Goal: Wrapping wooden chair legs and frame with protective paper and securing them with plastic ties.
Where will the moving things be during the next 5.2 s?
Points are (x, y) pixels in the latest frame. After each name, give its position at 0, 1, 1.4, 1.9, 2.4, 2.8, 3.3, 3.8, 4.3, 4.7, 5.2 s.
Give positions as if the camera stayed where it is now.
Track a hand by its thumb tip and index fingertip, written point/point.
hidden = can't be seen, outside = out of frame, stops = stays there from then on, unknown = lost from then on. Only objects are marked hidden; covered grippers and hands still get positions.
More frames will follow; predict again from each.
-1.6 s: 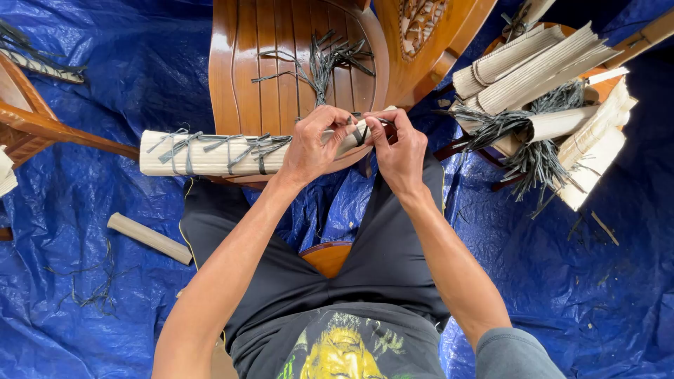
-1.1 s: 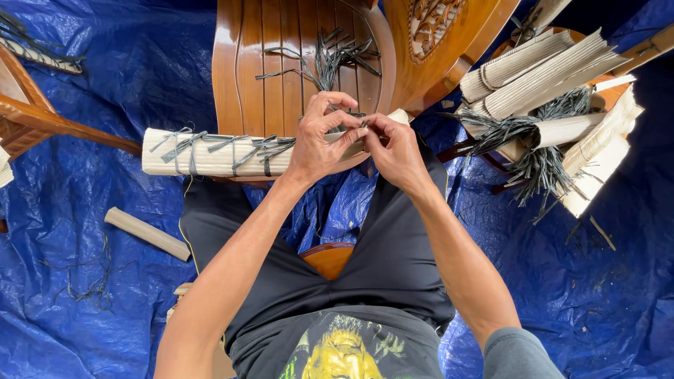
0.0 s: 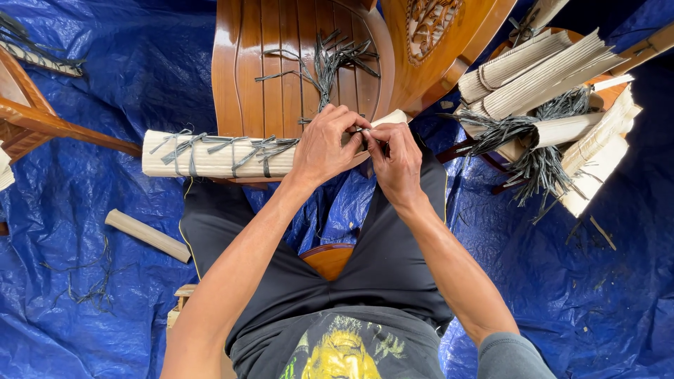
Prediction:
dark plastic tie: (363, 133) (369, 142) (366, 144) (364, 133) (362, 132) (364, 133) (369, 143) (373, 130) (376, 129) (376, 132) (371, 153)
left hand: (362, 136)/(365, 129) (371, 134)/(370, 118) (362, 120)/(358, 117) (362, 125)/(361, 118) (360, 150)/(369, 154) (362, 151)/(371, 158) (375, 165)/(369, 169) (380, 137)/(367, 130) (360, 135)/(363, 137) (373, 148)/(364, 133) (371, 153)/(362, 134)
right hand: (365, 135)/(376, 135) (371, 146)/(383, 147) (370, 166)/(375, 172) (363, 134)/(367, 124) (364, 128)/(369, 125) (369, 125)/(371, 124) (370, 137)/(372, 132) (373, 145)/(369, 136) (373, 140)/(373, 138) (374, 143)/(374, 141) (381, 155)/(379, 146)

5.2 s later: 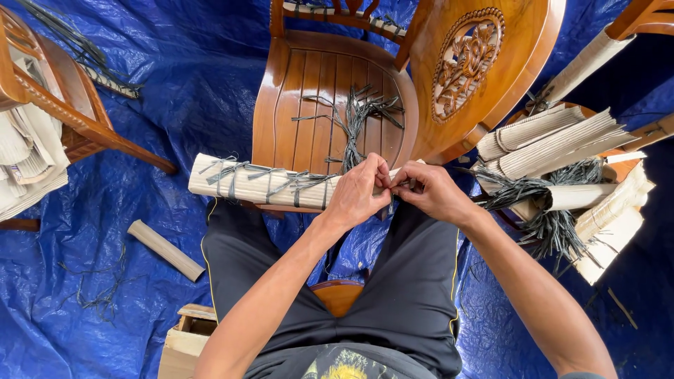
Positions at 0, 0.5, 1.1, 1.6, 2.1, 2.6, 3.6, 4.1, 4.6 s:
bundle of dark plastic ties: (356, 116) (356, 116) (356, 116) (356, 116) (356, 116) (356, 116) (356, 116) (349, 131) (348, 121)
dark plastic tie: (389, 191) (389, 190) (391, 188) (391, 190) (392, 185) (390, 181) (376, 178) stops
left hand: (388, 190)/(382, 172) (388, 193)/(379, 173) (385, 184)/(391, 180) (385, 189)/(386, 184) (383, 182)/(384, 177) (381, 176)/(379, 171) (361, 161)/(363, 156) (355, 153)/(354, 144) (353, 118)/(343, 115)
right hand: (397, 194)/(396, 186) (394, 198)/(393, 185) (392, 189)/(401, 183) (392, 189)/(399, 184) (393, 189)/(400, 188) (392, 192)/(400, 193) (430, 216)/(430, 217) (426, 217)/(426, 220) (427, 220)/(428, 222)

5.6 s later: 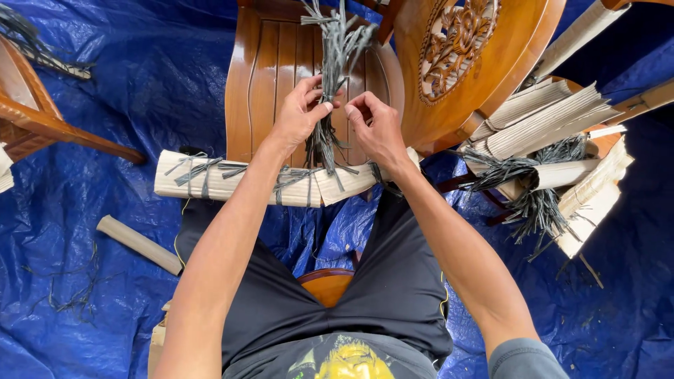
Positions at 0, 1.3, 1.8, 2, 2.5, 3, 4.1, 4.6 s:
bundle of dark plastic ties: (331, 82) (343, 91) (349, 99) (348, 105) (343, 105) (335, 105) (313, 100) (307, 99)
dark plastic tie: hidden hidden hidden hidden hidden (362, 109) (381, 98) (392, 97)
left hand: (330, 106)/(329, 78) (336, 117)/(333, 94) (336, 125)/(338, 104) (345, 125)/(340, 106) (336, 122)/(333, 107) (328, 122)/(323, 109) (306, 117)/(297, 106) (303, 115)/(292, 105)
right hand: (348, 106)/(351, 110) (359, 96)/(365, 105) (356, 101)/(359, 107) (354, 104)/(359, 110) (363, 101)/(366, 109) (371, 99)/(372, 106) (403, 92)/(403, 104) (412, 98)/(412, 103)

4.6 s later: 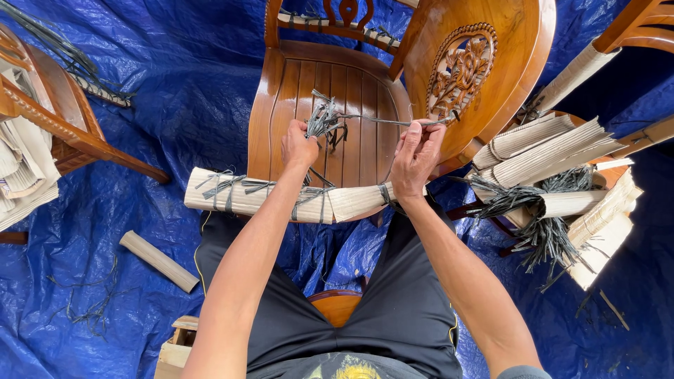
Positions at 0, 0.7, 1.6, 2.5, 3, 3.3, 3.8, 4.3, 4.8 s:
dark plastic tie: (396, 122) (393, 130) (377, 117) (330, 130) (355, 111) (353, 106) (359, 101) (357, 252) (361, 209)
left hand: (314, 138)/(304, 129) (311, 134)/(300, 126) (355, 145)/(367, 127) (347, 172)/(332, 148) (370, 208)/(359, 187) (373, 203)/(360, 186) (371, 196)/(358, 174) (376, 189)/(364, 168) (369, 193)/(362, 174)
right hand: (415, 123)/(414, 128) (416, 131)/(415, 134) (369, 125)/(375, 128) (342, 134)/(348, 133) (371, 121)/(377, 123) (372, 119)/(378, 120) (377, 111)/(379, 115) (380, 230)/(375, 234) (373, 179)/(369, 181)

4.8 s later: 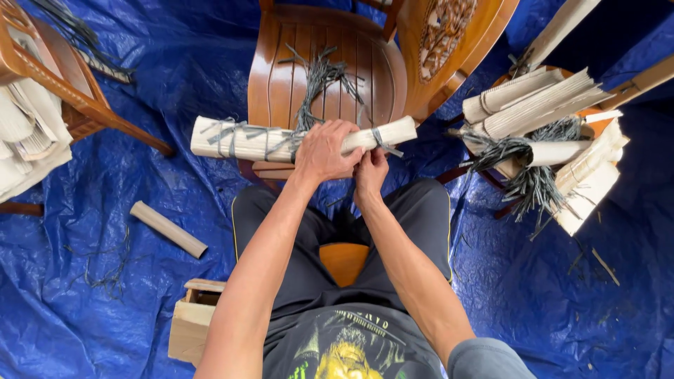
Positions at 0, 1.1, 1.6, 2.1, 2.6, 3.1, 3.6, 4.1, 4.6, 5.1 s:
dark plastic tie: (356, 174) (351, 153) (351, 143) (352, 136) (342, 145) (363, 155) (347, 146) (351, 145) (352, 166) (347, 140)
left hand: (361, 150)/(354, 132) (355, 115)/(348, 116) (355, 121)/(356, 119) (353, 111)/(349, 112) (352, 134)/(349, 128) (361, 151)/(359, 145) (342, 144)/(347, 139) (353, 144)/(348, 139) (358, 145)/(353, 145) (343, 109)/(340, 110)
right hand: (367, 144)/(363, 146) (362, 149)/(359, 157) (363, 156)/(359, 154) (372, 148)/(365, 147) (361, 144)/(357, 142) (354, 149)/(353, 144) (351, 146)/(348, 145) (353, 154)/(360, 150) (353, 158)/(358, 155) (358, 169)/(363, 159)

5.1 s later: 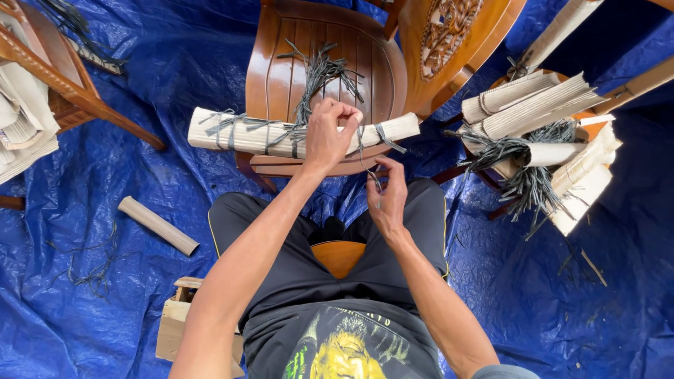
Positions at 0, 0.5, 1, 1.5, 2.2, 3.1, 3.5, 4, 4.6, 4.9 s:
dark plastic tie: (361, 145) (366, 171) (360, 142) (363, 150) (356, 148) (351, 150) (353, 155) (356, 160) (370, 165) (378, 170)
left hand: (359, 114)/(354, 116) (362, 174)/(359, 172) (365, 170)/(369, 179) (366, 178)/(363, 185) (356, 132)/(347, 137) (360, 164)/(356, 148) (364, 163)/(358, 155) (363, 160)/(359, 151) (363, 161)/(358, 157) (364, 159)/(356, 157)
right hand: (370, 174)/(375, 165) (361, 147)/(370, 140) (364, 142)/(368, 141) (367, 146)/(371, 144) (364, 156)/(362, 150) (364, 148)/(365, 155) (365, 149)/(366, 156) (364, 154)/(367, 157) (369, 159)/(370, 153) (367, 156)/(369, 147)

